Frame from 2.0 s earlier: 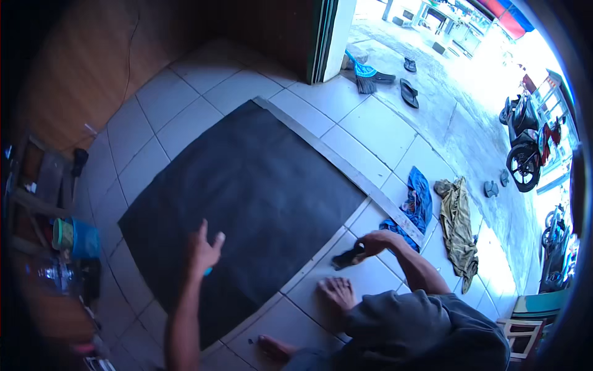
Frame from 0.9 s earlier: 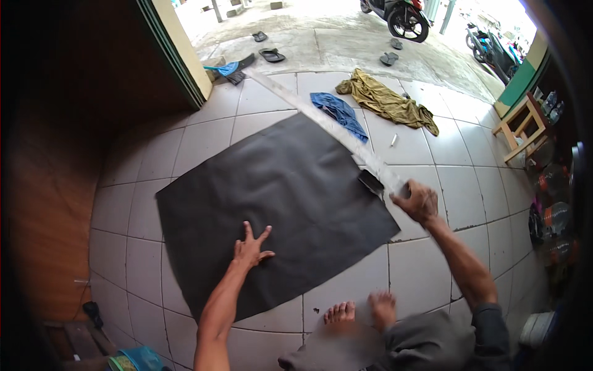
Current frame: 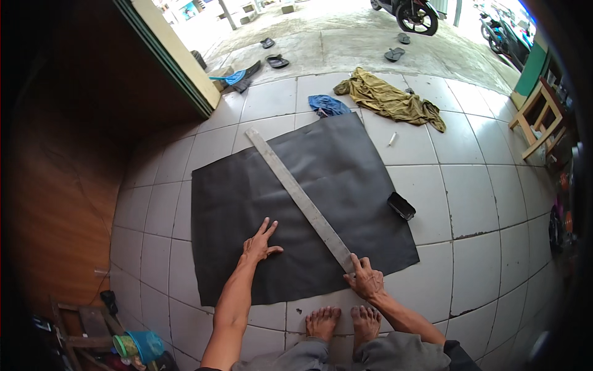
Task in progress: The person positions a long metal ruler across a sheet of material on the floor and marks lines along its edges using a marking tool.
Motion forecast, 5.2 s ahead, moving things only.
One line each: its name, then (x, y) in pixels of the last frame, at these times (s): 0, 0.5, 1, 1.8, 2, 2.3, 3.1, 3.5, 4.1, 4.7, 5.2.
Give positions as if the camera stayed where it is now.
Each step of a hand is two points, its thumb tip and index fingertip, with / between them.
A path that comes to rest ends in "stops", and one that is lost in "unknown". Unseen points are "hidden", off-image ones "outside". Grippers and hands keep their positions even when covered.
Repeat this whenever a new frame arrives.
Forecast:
long metal ruler: (300, 199) (299, 208) (300, 215) (296, 219) (285, 219) (285, 219) (296, 215) (297, 214) (316, 193) (299, 210) (298, 215)
pink tape measure: hidden hidden (246, 252) (246, 252) (246, 252) (246, 252) (246, 252) (246, 252) (224, 249) stops
dark marking pen: hidden hidden hidden hidden hidden hidden hidden hidden hidden (351, 290) (364, 288)
left hand: (283, 252)/(276, 221) (278, 245)/(267, 225) (294, 211)/(276, 194) unknown
right hand: (345, 277)/(354, 255) (353, 302)/(360, 282) (356, 305)/(367, 294) (344, 316)/(352, 302) (338, 324)/(342, 309) (338, 324)/(338, 307) (366, 308)/(352, 297) (345, 305)/(347, 281) (386, 266)/(393, 248) (345, 301)/(353, 281) (358, 284)/(358, 279)

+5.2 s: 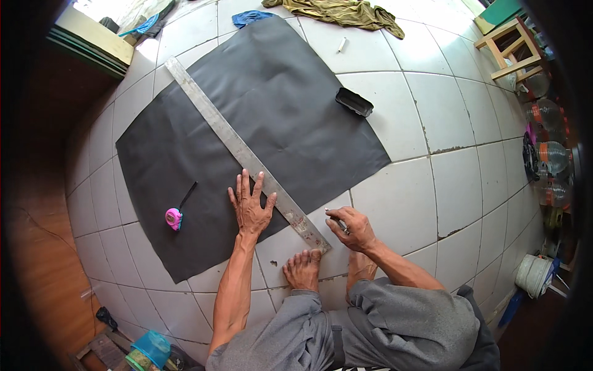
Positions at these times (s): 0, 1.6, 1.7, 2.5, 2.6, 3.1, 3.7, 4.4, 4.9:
long metal ruler: (241, 153) (223, 140) (222, 140) (227, 138) (229, 136) (229, 137) (232, 139) (232, 141) (237, 145)
dark marking pen: (339, 224) hidden hidden hidden hidden hidden hidden hidden (325, 232)
right hand: (332, 220)/(330, 213) (325, 245)/(315, 235) (326, 245)/(315, 235) (327, 245)/(320, 232) (326, 245)/(320, 232) (328, 246)/(319, 234) stops

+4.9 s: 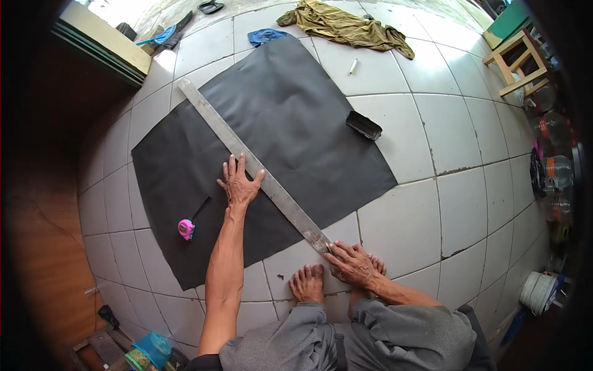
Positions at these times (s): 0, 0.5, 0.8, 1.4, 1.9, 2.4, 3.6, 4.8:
dark marking pen: (331, 250) (335, 246) (334, 245) hidden hidden hidden (341, 240) (245, 134)
left hand: (264, 173)/(242, 155) (266, 176)/(242, 155) (269, 179)/(243, 152) (276, 182)/(249, 154) (266, 157)/(237, 145) (258, 150)/(234, 139) (258, 168)/(230, 137) (263, 172)/(234, 138)
right hand: (335, 268)/(329, 255) (337, 264)/(331, 250) (338, 263)/(332, 248) (343, 268)/(336, 253) (340, 269)/(334, 255) (343, 269)/(334, 254) (339, 249)/(336, 232) (246, 135)/(246, 133)

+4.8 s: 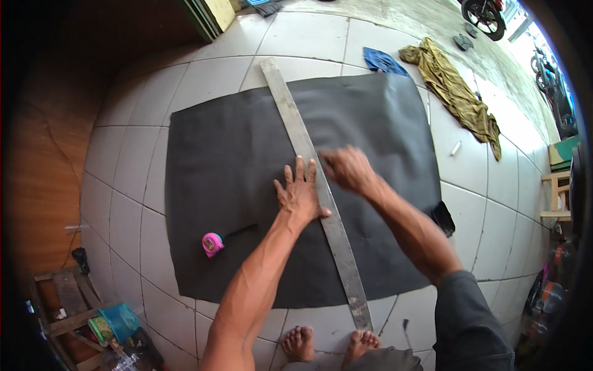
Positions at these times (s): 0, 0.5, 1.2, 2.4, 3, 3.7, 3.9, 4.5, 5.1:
long metal ruler: (320, 187) (319, 190) (319, 185) (307, 192) (338, 188) (318, 183) (317, 180) (319, 189) (315, 180)
dark marking pen: (325, 163) (365, 274) (308, 117) (362, 281) (392, 272) (367, 268) (369, 269) (364, 273) (363, 277)
left hand: (327, 215)/(309, 161) (325, 213)/(307, 160) (329, 216)/(311, 162) (306, 224)/(281, 198) (300, 220)/(271, 191) (289, 222)/(263, 196) (309, 219)/(291, 188) unknown
right hand: (326, 166)/(326, 162) (363, 279)/(364, 272) (306, 120)/(314, 122) (342, 300)/(353, 291) (359, 291)/(379, 280) (342, 290)/(361, 270) (344, 290)/(362, 271) (344, 294)/(358, 277) (344, 295)/(358, 278)

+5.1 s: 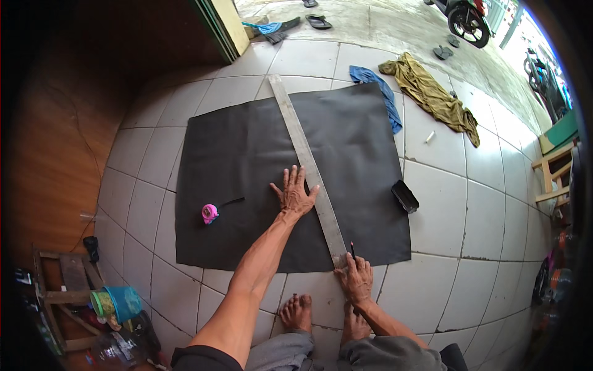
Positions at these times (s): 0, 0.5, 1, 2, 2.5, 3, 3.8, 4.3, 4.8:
dark marking pen: (353, 252) (352, 253) (352, 253) (323, 152) (293, 97) (349, 253) (291, 88) (352, 243) (347, 258)
left hand: (317, 188)/(300, 167) (323, 182)/(302, 161) (324, 183)/(304, 161) (316, 193)/(306, 156) (319, 195)/(307, 153) unknown
right hand: (337, 271)/(348, 253) (336, 272)/(348, 254) (336, 273)/(348, 255) (325, 147)/(326, 149) (291, 98)/(291, 94) (353, 261)/(347, 246) (286, 91)/(288, 93) (344, 240)/(341, 231) (336, 279)/(344, 261)

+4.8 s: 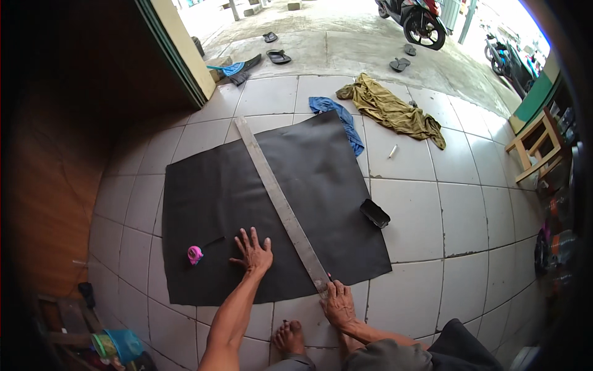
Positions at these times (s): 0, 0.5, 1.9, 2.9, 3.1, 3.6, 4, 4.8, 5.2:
long metal ruler: (281, 204) (276, 217) (276, 187) (255, 231) (255, 231) (257, 230) (258, 228) (246, 239) (248, 239)
dark marking pen: (331, 280) (323, 285) (326, 192) (345, 288) (329, 298) stops
left hand: (271, 238)/(252, 227) (267, 245)/(250, 232) (298, 254)/(283, 239) (279, 265)/(268, 247) (281, 267)/(269, 248) unknown
right hand: (324, 301)/(328, 283) (312, 305)/(319, 288) (318, 214)/(323, 193) (336, 302)/(340, 285) (326, 313)/(328, 297) (321, 319)/(322, 303) (323, 319)/(322, 303) (328, 324)/(323, 304) (328, 323)/(323, 303)

